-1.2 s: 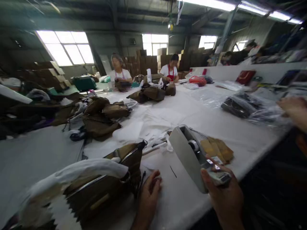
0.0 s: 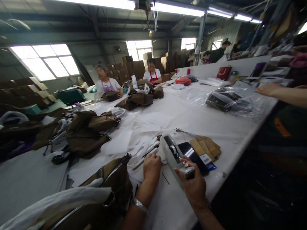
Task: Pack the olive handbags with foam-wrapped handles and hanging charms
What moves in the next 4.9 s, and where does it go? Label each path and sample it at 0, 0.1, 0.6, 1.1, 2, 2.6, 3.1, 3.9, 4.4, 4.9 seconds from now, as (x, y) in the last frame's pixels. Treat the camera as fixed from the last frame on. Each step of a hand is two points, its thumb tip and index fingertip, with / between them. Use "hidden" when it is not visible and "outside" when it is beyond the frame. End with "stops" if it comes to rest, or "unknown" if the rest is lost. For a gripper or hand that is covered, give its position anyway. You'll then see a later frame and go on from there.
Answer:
leopard-print charm with black cord: hidden hidden hidden hidden (118, 206) (118, 206) (115, 215) (121, 218) stops
left hand: (160, 161)/(160, 163) (161, 165)/(161, 169) (162, 195)/(158, 175) (138, 200)/(143, 191) outside outside (110, 224)/(104, 215) (113, 223)/(111, 211) (114, 223)/(111, 212) outside/(109, 219)
right hand: (176, 168)/(184, 165) (176, 169)/(184, 165) (184, 179)/(188, 162) (156, 212)/(150, 212) (143, 213)/(142, 211) outside (122, 208)/(121, 213) (126, 211)/(126, 217) (131, 197)/(128, 197) (122, 205)/(118, 208)

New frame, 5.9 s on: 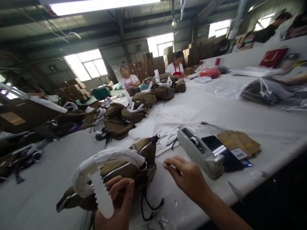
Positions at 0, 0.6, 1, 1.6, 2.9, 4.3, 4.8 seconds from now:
white foam wrapping sheet: hidden hidden hidden hidden hidden (172, 113) (178, 93)
left hand: (132, 183)/(129, 182) (150, 183)/(149, 178) (154, 183)/(156, 180) (155, 184)/(158, 182) (145, 190)/(141, 180) unknown
right hand: (166, 166)/(164, 164) (174, 173)/(171, 174) (165, 174)/(164, 171) (160, 179)/(159, 180) (155, 174)/(157, 166) (176, 118)/(178, 115) (185, 96)/(183, 99)

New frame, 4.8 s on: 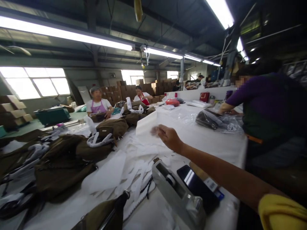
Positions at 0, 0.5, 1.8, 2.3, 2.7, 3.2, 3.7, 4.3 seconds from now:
white foam wrapping sheet: (148, 126) outside outside outside outside outside outside outside
right hand: (156, 129)/(154, 132) outside outside outside outside outside outside outside

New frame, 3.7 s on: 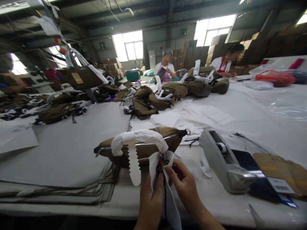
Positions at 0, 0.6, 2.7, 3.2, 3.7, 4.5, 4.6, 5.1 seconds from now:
white foam wrapping sheet: (166, 182) (162, 170) hidden hidden (157, 171) (157, 174) (157, 172) (158, 175)
left hand: (163, 173)/(161, 164) (156, 180)/(153, 158) unknown
right hand: (167, 168)/(166, 162) (163, 162)/(170, 175) (261, 164)/(254, 165) (254, 184)/(249, 187) (227, 194)/(227, 200) (162, 156)/(168, 161) (162, 157)/(171, 157) (170, 161)/(168, 171)

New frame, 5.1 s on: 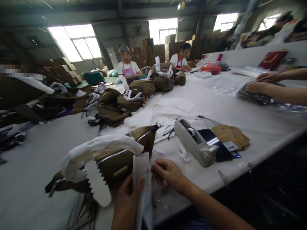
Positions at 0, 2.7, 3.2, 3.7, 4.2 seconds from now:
left hand: (144, 176)/(141, 171) (141, 193)/(138, 188) (142, 198)/(141, 189) (139, 202)/(139, 193) (149, 198)/(146, 192)
right hand: (152, 166)/(153, 175) (212, 167)/(213, 166) (143, 202)/(141, 172) (144, 190)/(148, 180) (138, 195)/(137, 196)

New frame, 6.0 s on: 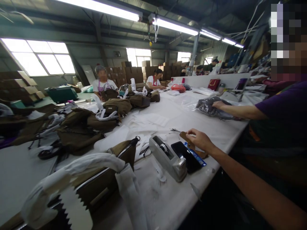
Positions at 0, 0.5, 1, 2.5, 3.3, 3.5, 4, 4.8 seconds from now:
olive handbag with foam-wrapped handles: (89, 188) (89, 188) (89, 188) (91, 187) (97, 178) (94, 184) (91, 190) (98, 181)
brown paper hang tag: (191, 141) (180, 164) (145, 219) hidden hidden hidden hidden hidden
right hand: (187, 135)/(187, 136) (176, 161)/(171, 155) (149, 227)/(136, 213) (71, 216)/(81, 210) (76, 190)/(80, 191) (74, 192)/(76, 193) (75, 189)/(79, 189) (83, 204)/(84, 213)

